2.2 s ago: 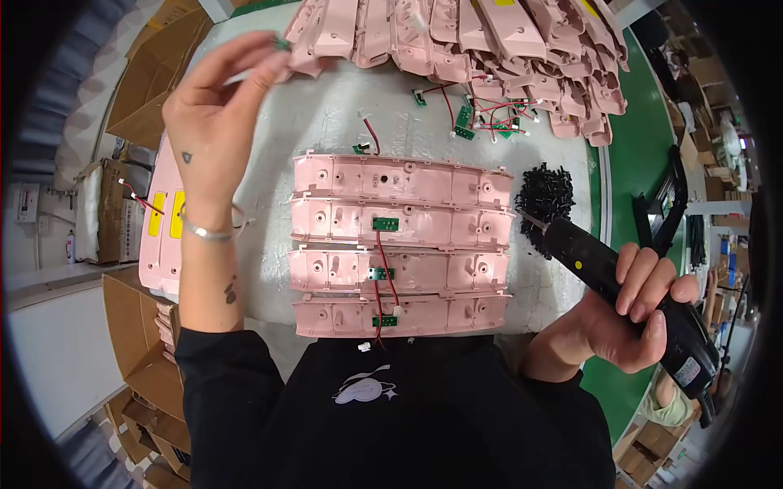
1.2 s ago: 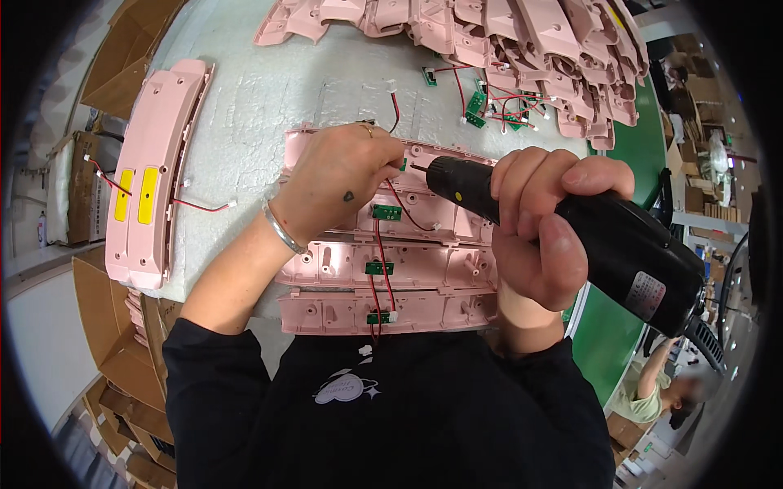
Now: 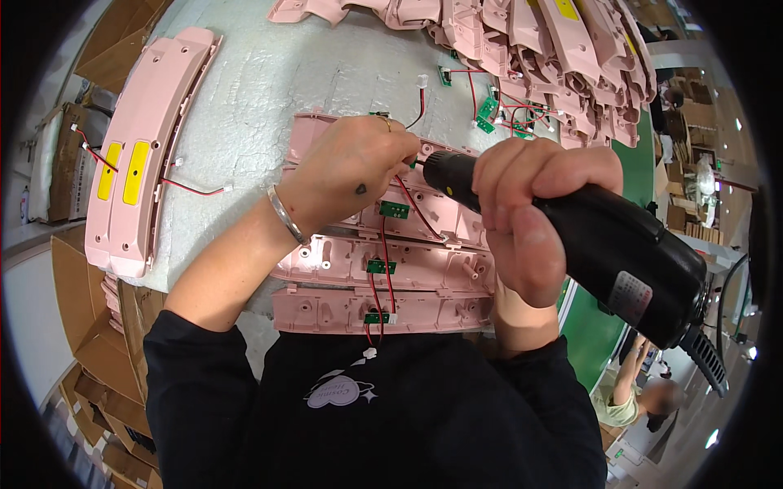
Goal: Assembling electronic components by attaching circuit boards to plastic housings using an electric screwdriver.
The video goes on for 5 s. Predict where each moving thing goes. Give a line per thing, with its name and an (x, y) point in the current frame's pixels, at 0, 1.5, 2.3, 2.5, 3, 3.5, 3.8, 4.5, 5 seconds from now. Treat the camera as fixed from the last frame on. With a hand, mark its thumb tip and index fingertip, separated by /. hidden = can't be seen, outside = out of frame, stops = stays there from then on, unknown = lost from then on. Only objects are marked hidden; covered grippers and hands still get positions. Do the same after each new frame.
black electric screwdriver: (569, 232) (611, 307) (632, 333) (632, 333) (630, 348) (606, 210) (571, 175) (568, 155) (617, 294)
green circuit board with red wire: (411, 163) (407, 154) (407, 154) (407, 154) (407, 154) (398, 151) (396, 151) (395, 154) (398, 158)
small green circuit board with red wire: (379, 116) (547, 73) (456, 73) stops
left hand: (402, 164)/(403, 157) (565, 86)/(561, 68) (523, 254)/(534, 229) (523, 258)/(533, 244) (503, 245)/(520, 239) (375, 155)/(379, 133) (379, 154)/(383, 138) (380, 157)/(384, 144) (373, 147)/(376, 130)
right hand: (518, 219)/(558, 176) (610, 294)/(623, 277) (652, 361)/(670, 336) (656, 370)/(672, 344) (639, 390)/(663, 369) (594, 201)/(616, 142) (529, 151)/(569, 101) (492, 124)/(515, 87) (617, 280)/(626, 259)

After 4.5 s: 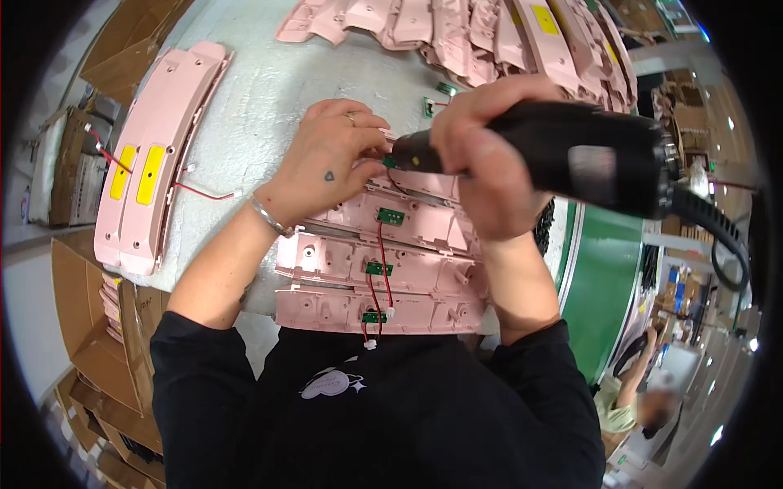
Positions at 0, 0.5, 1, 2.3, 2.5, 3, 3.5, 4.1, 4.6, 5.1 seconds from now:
black electric screwdriver: (538, 149) (605, 285) (625, 308) (630, 304) (601, 236) (528, 196) (507, 197) (620, 305) (619, 307) (620, 315)
pink plastic housing half: (379, 312) (379, 312) (379, 312) (379, 312) (379, 312) (379, 312) (379, 312) (384, 305) (358, 355) (404, 166)
left hand: (376, 165)/(380, 153) (370, 156)/(373, 140) (517, 247)/(529, 234) (489, 218)/(514, 196) (396, 128)/(405, 97) (386, 149)/(389, 129) (394, 150)/(386, 133) (329, 313)/(350, 289) (287, 387)/(291, 361) (357, 139)/(351, 137)
right hand: (471, 127)/(490, 95) (603, 272)/(611, 252) (642, 317)/(655, 290) (643, 339)/(669, 310) (602, 235)/(621, 185) (487, 185)/(505, 141) (445, 176)/(473, 144) (639, 307)/(653, 281) (636, 308)/(647, 285) (634, 312)/(643, 293)

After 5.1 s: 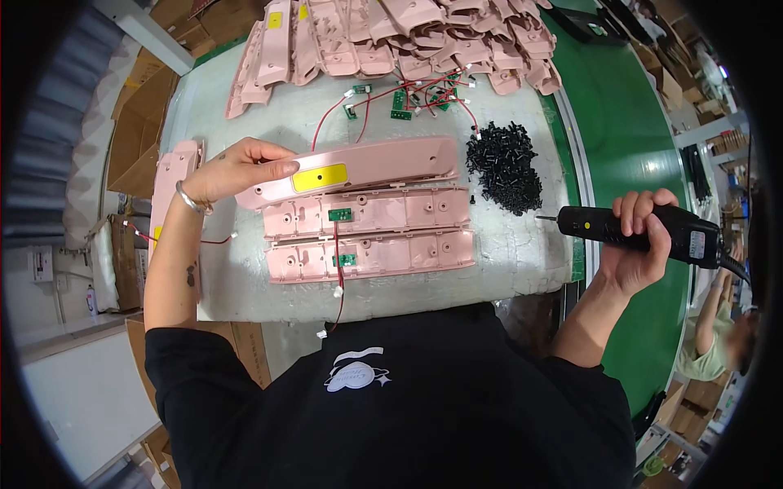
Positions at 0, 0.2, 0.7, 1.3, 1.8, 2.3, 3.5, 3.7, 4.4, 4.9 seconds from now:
black electric screwdriver: (639, 231) (635, 227) (622, 216) (627, 217) (624, 211) hidden (632, 227) (629, 225) (628, 218) (630, 231)
pink plastic housing half: (362, 172) (362, 172) (369, 188) (245, 122) (210, 215) (218, 225) (218, 225) (218, 225) hidden hidden
pink plastic housing half: (367, 213) (367, 213) (367, 213) (367, 213) (367, 213) (367, 213) (379, 222) (369, 225) (249, 203) (255, 189)
pink plastic housing half: (371, 254) (371, 254) (371, 254) (371, 254) (371, 254) (380, 284) (369, 206) (362, 203) (227, 199) (242, 178)
pink plastic housing half: (349, 170) (359, 160) (361, 162) (211, 110) (196, 207) (189, 210) stops
left hand: (293, 167)/(300, 166) (313, 168)/(312, 145) (334, 183)/(354, 141) (250, 168)/(223, 105) (221, 235)/(194, 198) (335, 326)/(330, 292) (362, 229)/(358, 189) (360, 232)/(368, 183) (246, 217)/(206, 187) (272, 44)/(254, 52)
right hand: (653, 220)/(658, 190) (650, 215)/(654, 188) (638, 206)/(640, 180) (640, 207)/(641, 183) (643, 201)/(642, 173) unknown

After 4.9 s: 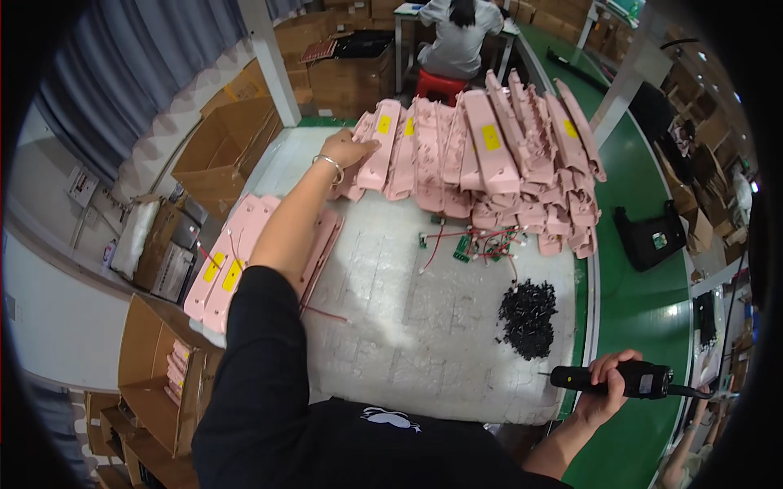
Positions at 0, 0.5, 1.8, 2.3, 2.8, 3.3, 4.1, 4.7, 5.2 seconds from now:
black electric screwdriver: (612, 380) (618, 379) (611, 373) (611, 377) (608, 374) (609, 380) (605, 371) (599, 381) (584, 384)
pink plastic housing half: (316, 263) (316, 263) (311, 296) (293, 291) (302, 289) (302, 289) (298, 298) (318, 299) (318, 299)
pink plastic housing half: (311, 251) (311, 251) (296, 281) (279, 278) (288, 281) (288, 281) (290, 284) (319, 268) (319, 268)
pink plastic housing half: hidden (347, 168) (412, 288) (412, 288) (412, 288) (429, 291) (417, 315) stops
pink plastic housing half: (379, 143) (373, 148) (400, 334) (400, 334) (405, 339) (415, 322) (406, 348) stops
pink plastic housing half: hidden (359, 208) (398, 375) stops
pink plastic housing half: hidden hidden hidden hidden hidden hidden hidden (410, 167) (393, 155)
left hand: (374, 145)/(356, 142) (383, 155)/(368, 154) (314, 285)/(315, 265) (306, 271)/(314, 235) (373, 351)/(398, 314) (402, 307)/(417, 269) (303, 279)/(295, 246) (420, 331)/(436, 268) (413, 132)/(398, 136)
right hand: (614, 370)/(626, 350) (620, 368)/(630, 351) (622, 364)/(627, 344) (621, 370)/(630, 348) (621, 370)/(629, 346) (622, 373)/(629, 349) (620, 366)/(626, 339) (597, 375)/(608, 354) (577, 376)/(589, 359)

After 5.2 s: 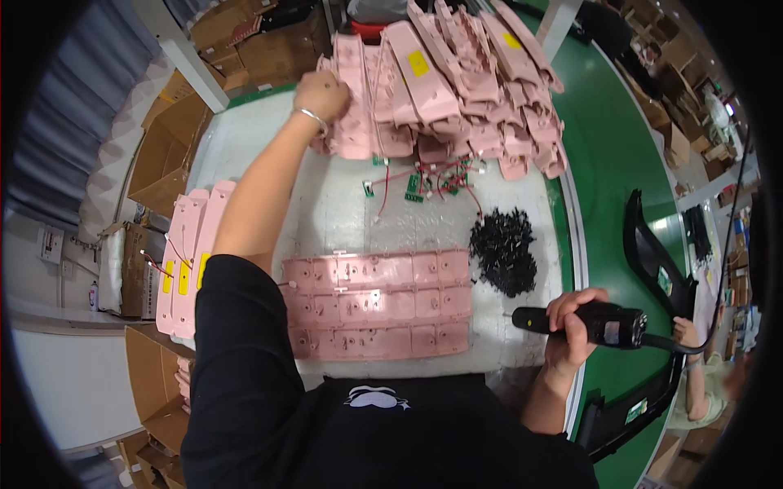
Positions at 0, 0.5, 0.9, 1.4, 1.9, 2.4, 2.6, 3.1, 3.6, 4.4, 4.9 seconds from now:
black electric screwdriver: (581, 323) (594, 315) (594, 317) (610, 326) (623, 325) (613, 312) (603, 306) (600, 306) (602, 304) (609, 306) (601, 301)
pink plastic housing half: (325, 110) (389, 241) (386, 214) (393, 230) (393, 230) (393, 230) (393, 230) (395, 228) (373, 205) (443, 234) (443, 234)
small black plastic pin: hidden hidden hidden hidden hidden (367, 200) (354, 230) hidden hidden hidden hidden
left hand: (342, 82)/(329, 90) (365, 216)/(357, 215) (364, 205)/(369, 198) (471, 278)/(478, 268) (478, 279)/(486, 268) (362, 202)/(362, 192) (351, 232)/(352, 224) (364, 233)/(369, 211) (337, 206)/(343, 193) (479, 208)/(480, 202) (391, 214)/(392, 210)
right hand: (571, 314)/(582, 293) (589, 310)/(598, 286) (583, 311)/(594, 284) (607, 327)/(624, 292) (643, 323)/(650, 296) (648, 298)/(645, 286) (638, 291)/(636, 278) (634, 289)/(631, 275) (631, 289)/(629, 274) (637, 295)/(635, 278) (598, 292)/(602, 277)

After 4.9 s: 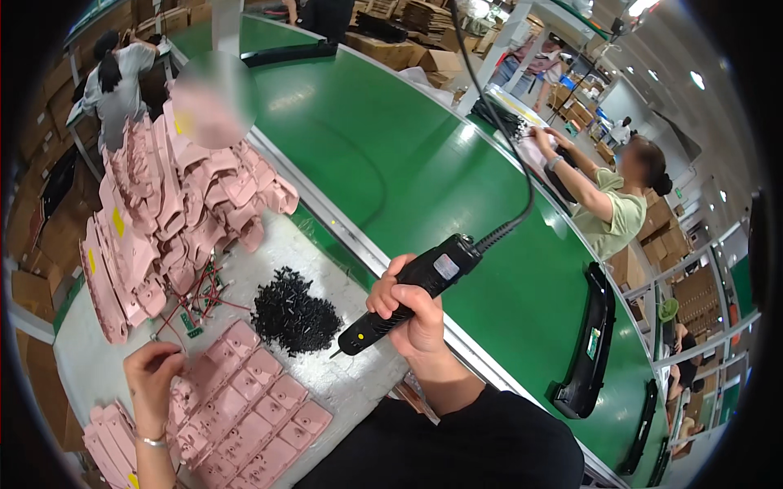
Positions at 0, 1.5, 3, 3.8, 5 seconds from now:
black electric screwdriver: (407, 293) (382, 374) (383, 362) (400, 361) (395, 357)
left hand: (182, 363)/(180, 360) (211, 365)/(211, 356) (233, 456)/(228, 450) (277, 265)/(290, 263) (261, 479)/(255, 475)
right hand: (395, 289)/(391, 270) (349, 392)/(350, 358) (380, 361)/(367, 322) (363, 379)/(367, 349) (390, 348)/(372, 312)

